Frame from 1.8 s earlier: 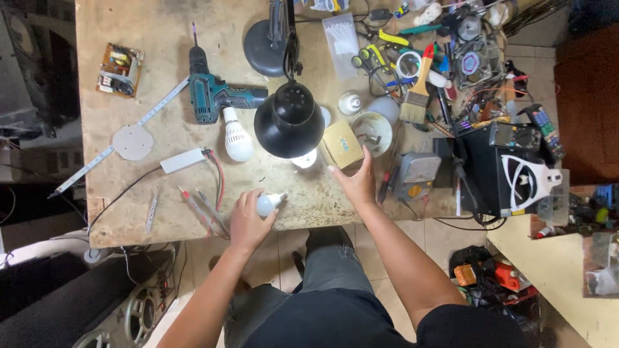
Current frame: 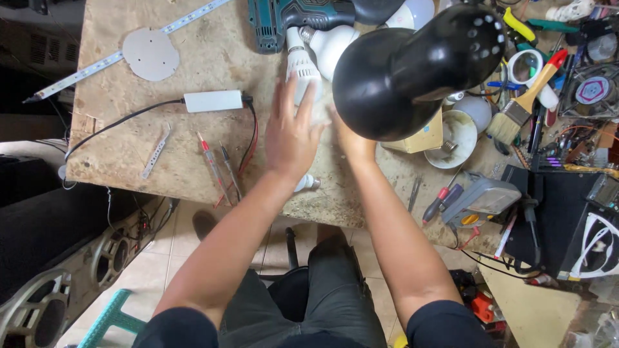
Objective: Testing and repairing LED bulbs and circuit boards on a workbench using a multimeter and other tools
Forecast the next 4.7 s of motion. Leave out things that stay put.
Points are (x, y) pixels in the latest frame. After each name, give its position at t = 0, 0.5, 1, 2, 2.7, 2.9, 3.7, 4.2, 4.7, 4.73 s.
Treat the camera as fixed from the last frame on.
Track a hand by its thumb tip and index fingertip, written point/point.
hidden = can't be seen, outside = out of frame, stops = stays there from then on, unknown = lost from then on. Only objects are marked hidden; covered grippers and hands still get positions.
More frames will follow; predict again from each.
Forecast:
small white LED bulb: (306, 183) (289, 178) (313, 180) (330, 170) (313, 223) (285, 244) (242, 257) (277, 279) (303, 262) (304, 262)
wooden paintbrush with red tip: (522, 103) (522, 103) (522, 103) (519, 106) (502, 214) (312, 288) (273, 282) (312, 275) (367, 273) (366, 273)
right hand: (355, 105)/(356, 93) (284, 198)/(293, 170) (305, 195)/(324, 169) (493, 116)/(529, 104) (487, 220)/(512, 216) (315, 288)/(319, 280) (273, 284)/(276, 279) (305, 282)/(312, 285) (358, 278)/(362, 279) (358, 279)/(362, 279)

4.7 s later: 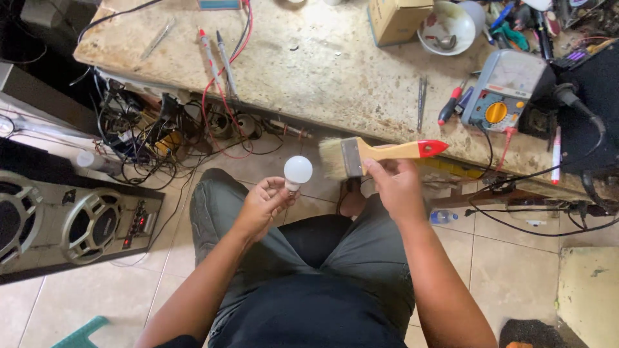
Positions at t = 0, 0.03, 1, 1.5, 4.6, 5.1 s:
small white LED bulb: (297, 172) (298, 172) (316, 62) (306, 55) hidden (310, 21)
wooden paintbrush with red tip: (372, 155) (371, 154) outside outside stops
silver craft knife with blue end: hidden hidden hidden hidden (420, 101) (399, 68)
left hand: (290, 187)/(282, 180) (292, 188)/(286, 181) (299, 77)/(297, 61) (296, 72)/(288, 54) unknown
right hand: (361, 160)/(366, 162) (361, 161)/(367, 162) outside (508, 12)/(501, 19) (408, 97)/(413, 88) (385, 62)/(385, 61)

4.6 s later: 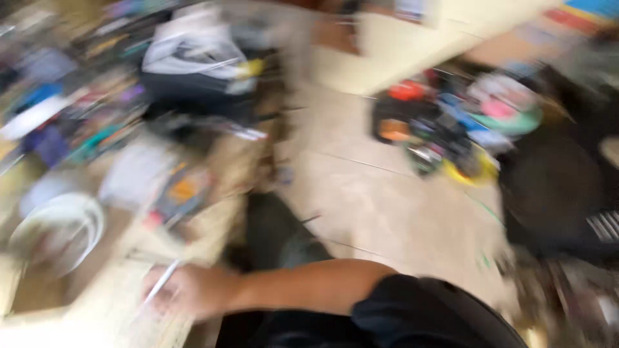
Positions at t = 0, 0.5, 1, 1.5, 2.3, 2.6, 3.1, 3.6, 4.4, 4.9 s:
silver craft knife with blue end: (158, 287) (103, 321) outside outside outside outside outside outside outside outside
right hand: (148, 308)/(138, 296) (89, 341)/(89, 335) outside outside outside outside outside outside outside outside

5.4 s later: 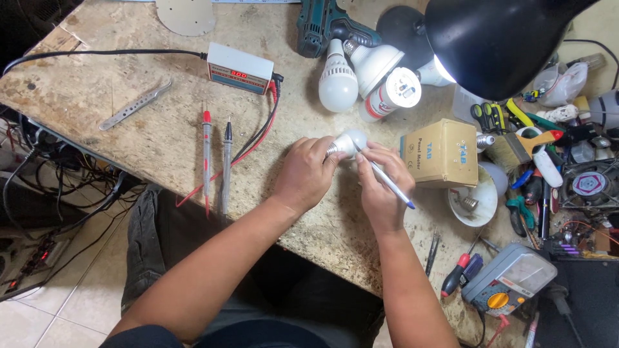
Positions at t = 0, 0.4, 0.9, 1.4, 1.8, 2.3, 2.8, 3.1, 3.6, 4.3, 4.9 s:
small white LED bulb: (349, 144) (348, 155) (349, 154) (348, 154) (348, 153) (349, 153) (354, 156) (353, 156) (354, 159) (362, 159) (363, 153)
silver craft knife with blue end: (386, 179) (389, 189) (389, 188) (390, 189) (389, 185) (378, 190) (377, 173) (374, 175) (375, 174) (379, 177) (373, 174)
left hand: (347, 155)/(336, 142) (346, 156)/(337, 143) (346, 154)/(339, 145) (346, 155)/(338, 145) (346, 154)/(338, 146) (348, 155)/(338, 145) (353, 171)/(349, 150) (352, 170)/(345, 148) (353, 172)/(349, 150) (362, 173)/(365, 148) (367, 168)/(363, 142)
right hand: (359, 156)/(361, 152) (363, 168)/(364, 160) (367, 169)/(363, 164) (366, 169)/(363, 164) (364, 165)/(361, 159) (388, 177)/(378, 157) (377, 174)/(367, 160) (374, 175)/(366, 156) (381, 180)/(370, 162) (382, 179)/(375, 156) (377, 181)/(373, 156)

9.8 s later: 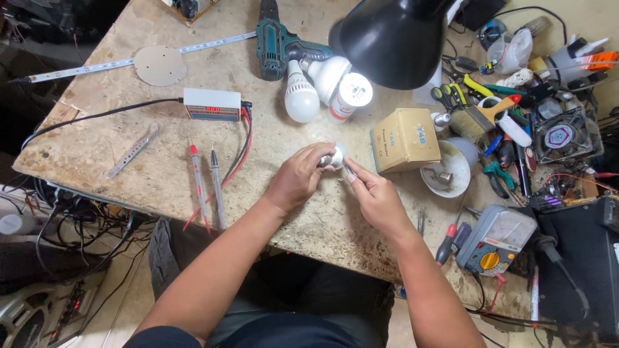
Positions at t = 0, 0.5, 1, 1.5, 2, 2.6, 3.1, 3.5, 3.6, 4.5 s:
left hand: (333, 168)/(333, 151) (332, 165)/(331, 149) (332, 165)/(331, 148) (330, 165)/(328, 147) (327, 159)/(322, 143) (328, 165)/(331, 147) (328, 167)/(330, 152) stops
right hand: (349, 175)/(341, 155) (344, 179)/(342, 156) (347, 182)/(341, 159) (343, 179)/(338, 157) (340, 179)/(336, 158) (348, 178)/(341, 157) (346, 180)/(339, 157) (348, 184)/(344, 161) (348, 186)/(342, 163) (337, 192)/(331, 171)

